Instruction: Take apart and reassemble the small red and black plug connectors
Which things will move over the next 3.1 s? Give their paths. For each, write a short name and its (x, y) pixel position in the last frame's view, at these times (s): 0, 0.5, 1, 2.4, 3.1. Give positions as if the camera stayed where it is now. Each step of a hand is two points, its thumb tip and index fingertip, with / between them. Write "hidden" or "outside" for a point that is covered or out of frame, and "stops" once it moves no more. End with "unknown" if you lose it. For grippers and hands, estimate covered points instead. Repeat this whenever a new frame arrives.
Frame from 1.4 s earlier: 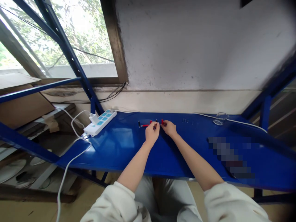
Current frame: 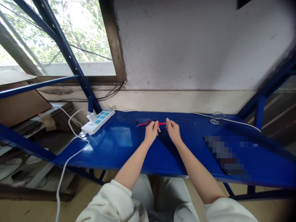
red plug connector: (162, 124) (161, 124) (159, 127) (167, 119) (168, 117)
left hand: (158, 122)/(159, 127) (158, 122)/(158, 124) (158, 122)/(159, 124) (159, 128)/(160, 131) (159, 128)/(160, 132)
right hand: (168, 120)/(168, 129) (168, 119)/(166, 122) (160, 126)/(160, 127) (166, 120)/(167, 121) (167, 119)/(168, 118)

